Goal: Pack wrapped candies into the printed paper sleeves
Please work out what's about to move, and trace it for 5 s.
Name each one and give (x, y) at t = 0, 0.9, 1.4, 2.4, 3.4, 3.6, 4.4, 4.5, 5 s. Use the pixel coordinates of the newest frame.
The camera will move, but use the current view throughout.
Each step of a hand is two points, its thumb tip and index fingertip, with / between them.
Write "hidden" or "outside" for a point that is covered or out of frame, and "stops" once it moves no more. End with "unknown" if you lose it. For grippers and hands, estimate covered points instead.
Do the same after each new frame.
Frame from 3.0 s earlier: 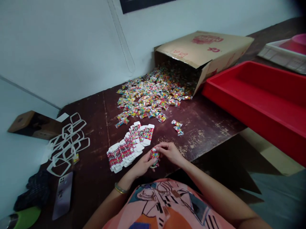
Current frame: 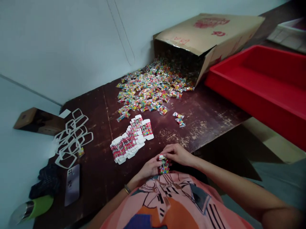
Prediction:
colorful printed paper sleeve: (164, 165) (153, 146) (160, 148) (157, 148) hidden hidden hidden hidden hidden
colorful printed paper sleeve: (147, 130) (147, 130) (147, 130) (147, 130) (144, 128) (147, 146) (151, 151) (155, 153) (164, 157)
clear-wrapped candy packet: (180, 122) (167, 153) hidden hidden hidden hidden hidden hidden hidden
left hand: (162, 163)/(168, 155) (154, 150)/(154, 142) (161, 150)/(162, 144) (156, 145)/(162, 143) (142, 145)/(146, 147) (143, 141)/(149, 139) (155, 151)/(156, 154) (160, 153)/(160, 156) (165, 146)/(167, 150)
right hand: (164, 156)/(160, 157) (170, 167)/(165, 160) (164, 141)/(162, 142) (159, 145)/(155, 143) (147, 136)/(146, 134) (149, 142)/(148, 144) (152, 148)/(150, 144) (155, 149)/(155, 144) (168, 149)/(166, 140)

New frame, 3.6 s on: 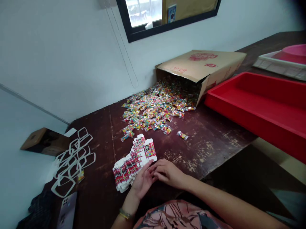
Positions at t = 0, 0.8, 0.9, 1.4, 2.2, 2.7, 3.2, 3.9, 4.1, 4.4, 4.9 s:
colorful printed paper sleeve: (153, 170) (158, 176) (163, 179) (174, 184) (178, 197) (177, 195) (158, 176) (165, 174) (167, 176) (165, 173) (191, 178)
clear-wrapped candy packet: (182, 135) (182, 135) (182, 135) (182, 135) (182, 135) (182, 135) (181, 158) hidden hidden hidden hidden
left hand: (148, 164)/(154, 162) (162, 176)/(162, 179) (167, 179)/(167, 183) (172, 171)/(174, 175) (175, 186)/(185, 188) (174, 192)/(177, 176) (160, 186)/(159, 178) (162, 166)/(168, 166) unknown
right hand: (155, 166)/(153, 168) (159, 173)/(156, 168) (162, 175)/(161, 168) (176, 175)/(173, 163) (173, 180)/(176, 188) (177, 174)/(171, 174) (180, 162)/(178, 159) (171, 165)/(167, 160) (169, 171)/(166, 165) (168, 166)/(163, 164) (186, 170)/(181, 169)

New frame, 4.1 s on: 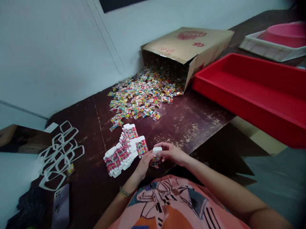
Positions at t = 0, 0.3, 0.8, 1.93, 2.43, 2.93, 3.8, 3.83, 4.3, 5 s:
colorful printed paper sleeve: (156, 158) (153, 156) (177, 158) hidden hidden hidden hidden hidden hidden hidden
colorful printed paper sleeve: (142, 147) (142, 147) (142, 147) (145, 149) (151, 157) (160, 172) (155, 176) (155, 175) (153, 173) (144, 155)
right hand: (157, 154)/(154, 149) (156, 149)/(151, 149) (172, 151)/(168, 151) (153, 147)/(152, 146) (153, 164)/(157, 160) (163, 165)/(159, 163) (156, 168)/(150, 168) (156, 167)/(151, 167) (157, 156)/(152, 157) (166, 153)/(164, 140)

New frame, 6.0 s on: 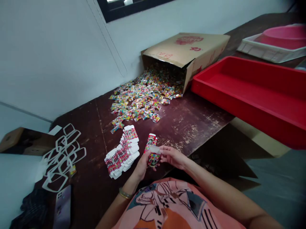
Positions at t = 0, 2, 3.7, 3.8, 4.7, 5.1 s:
colorful printed paper sleeve: (151, 142) (151, 149) (153, 173) (156, 176) (154, 179) (152, 179)
left hand: (151, 150)/(159, 152) (146, 157)/(146, 151) (152, 162)/(161, 167) (155, 166)/(162, 170) (153, 171)/(162, 170) (153, 176)/(156, 165)
right hand: (161, 152)/(159, 151) (151, 145)/(150, 146) (157, 166)/(158, 158) (158, 166)/(159, 162) (152, 167)/(154, 173) (155, 174)/(149, 176)

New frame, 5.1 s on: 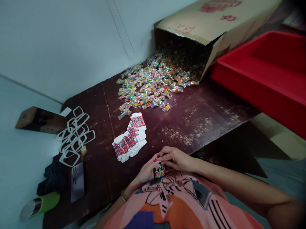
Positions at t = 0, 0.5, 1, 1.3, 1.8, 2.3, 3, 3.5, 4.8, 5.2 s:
colorful printed paper sleeve: (159, 169) (145, 161) (162, 151) (160, 153) (163, 158) (161, 162) (214, 147) hidden hidden hidden
colorful printed paper sleeve: (138, 122) (138, 122) (138, 122) (138, 122) (138, 122) (138, 122) (137, 123) (153, 128) (168, 154) (172, 171)
left hand: (160, 166)/(163, 155) (145, 168)/(144, 162) (166, 157)/(165, 150) (166, 156)/(164, 148) (165, 154)/(168, 155) (162, 154)/(167, 153) (144, 128)/(140, 125) (153, 133)/(150, 128) (172, 156)/(171, 155) (173, 165)/(170, 159)
right hand: (163, 165)/(156, 165) (168, 140)/(165, 133) (166, 135)/(166, 136) (163, 148)/(162, 150) (161, 149)/(161, 148) (162, 154)/(158, 157) (212, 139)/(207, 137) (160, 133)/(158, 128) (170, 155)/(170, 154) (175, 159)/(173, 156)

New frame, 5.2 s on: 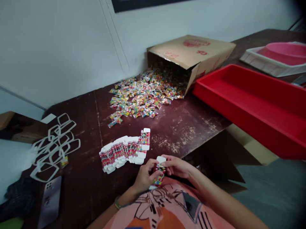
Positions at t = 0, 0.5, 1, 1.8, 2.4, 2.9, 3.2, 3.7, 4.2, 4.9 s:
colorful printed paper sleeve: (159, 174) (155, 175) (149, 174) (156, 156) (155, 157) (153, 160) (190, 155) hidden hidden hidden
colorful printed paper sleeve: (145, 139) (145, 139) (145, 139) (145, 139) (145, 139) (145, 139) (145, 139) (143, 137) (139, 155) (153, 167)
left hand: (161, 170)/(158, 165) (153, 166)/(158, 158) (152, 170)/(153, 160) (159, 159)/(159, 150) (155, 155)/(159, 155) (156, 159)/(159, 153) (144, 146)/(144, 143) (141, 157)/(142, 155) (146, 155)/(147, 151) (156, 161)/(156, 164)
right hand: (162, 164)/(161, 162) (152, 165)/(150, 167) (152, 147)/(151, 149) (159, 143)/(159, 143) (154, 157)/(152, 154) (154, 156)/(150, 151) (181, 148)/(178, 149) (144, 143)/(142, 134) (142, 152)/(137, 151) (156, 161)/(156, 158)

